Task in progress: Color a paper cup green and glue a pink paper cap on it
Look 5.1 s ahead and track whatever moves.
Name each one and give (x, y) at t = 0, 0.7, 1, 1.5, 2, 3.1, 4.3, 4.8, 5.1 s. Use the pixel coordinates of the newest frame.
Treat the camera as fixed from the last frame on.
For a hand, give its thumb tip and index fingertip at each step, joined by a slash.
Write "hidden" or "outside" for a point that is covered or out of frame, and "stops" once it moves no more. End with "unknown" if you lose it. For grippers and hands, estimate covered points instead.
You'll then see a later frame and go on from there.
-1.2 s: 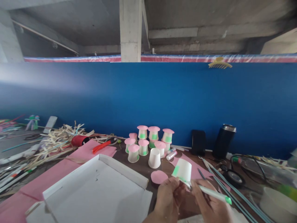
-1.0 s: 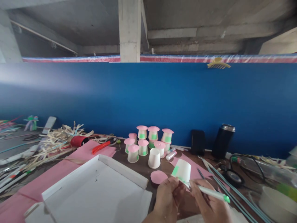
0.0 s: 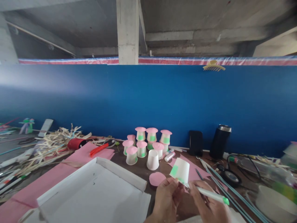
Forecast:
white marker with green end: (207, 193) (207, 191) (208, 191) (207, 191) (207, 191) (216, 197) (208, 196) (207, 195) (206, 195)
right hand: (192, 186)/(189, 186) (191, 186)/(189, 187) (192, 185)/(190, 188) (193, 185)/(189, 184) (192, 186)/(189, 187) (198, 187)/(195, 182) (193, 188)/(190, 184) stops

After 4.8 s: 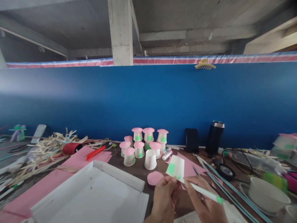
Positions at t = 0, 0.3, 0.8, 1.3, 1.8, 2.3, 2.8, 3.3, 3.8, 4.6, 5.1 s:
white paper cup with green patch: (176, 167) (175, 167) (177, 168) (176, 167) (177, 168) (177, 167) (176, 166) (176, 167) (176, 167) (167, 162) (157, 153)
left hand: (177, 178)/(175, 180) (177, 177)/(175, 181) (178, 178)/(176, 180) (177, 177)/(176, 180) (178, 178)/(177, 181) (175, 177)/(175, 180) (172, 176)/(172, 178) (174, 176)/(173, 178) (175, 177)/(173, 179) (165, 172)/(163, 173) (159, 167)/(158, 166)
right hand: (188, 185)/(184, 181) (188, 186)/(185, 181) (188, 185)/(185, 181) (187, 186)/(183, 181) (187, 184)/(185, 180) (189, 186)/(185, 180) (191, 185)/(188, 177) (187, 184)/(184, 179) (188, 184)/(184, 179) (189, 184)/(186, 175) (186, 185)/(182, 179)

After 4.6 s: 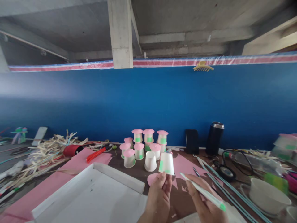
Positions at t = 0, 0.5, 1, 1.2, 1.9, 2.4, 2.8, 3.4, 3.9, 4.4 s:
white paper cup with green patch: (167, 164) (157, 154) (160, 155) (161, 156) (181, 168) (181, 170) (180, 171) (180, 175) (173, 171) (178, 177)
white marker with green end: (203, 191) (198, 191) (198, 191) (199, 193) (207, 186) (205, 185) (203, 186) (201, 185) (200, 184) (207, 182)
left hand: (164, 174)/(163, 174) (159, 168)/(158, 167) (161, 169)/(160, 167) (161, 169)/(161, 169) (180, 182)/(184, 186) (183, 184)/(184, 188) (184, 184)/(184, 187) (166, 172)/(176, 174) (165, 170)/(177, 171) (166, 171)/(178, 173)
right hand: (188, 185)/(185, 176) (185, 186)/(181, 180) (185, 187)/(181, 180) (186, 183)/(182, 177) (187, 177)/(188, 177) (186, 179)/(189, 181) (186, 182)/(190, 183) (183, 184)/(188, 187) (186, 177)/(187, 174) (193, 174)/(192, 168)

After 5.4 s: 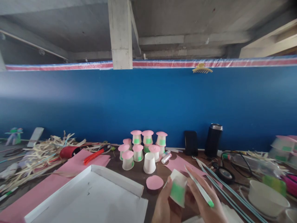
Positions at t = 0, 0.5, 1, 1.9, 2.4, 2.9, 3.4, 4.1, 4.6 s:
white paper cup with green patch: (178, 187) (173, 184) stops
white marker with green end: (200, 188) hidden hidden (208, 198) (208, 197) (206, 198) stops
left hand: (170, 177)/(177, 175) (163, 174)/(166, 172) (165, 184)/(159, 174) (165, 175)/(168, 174) stops

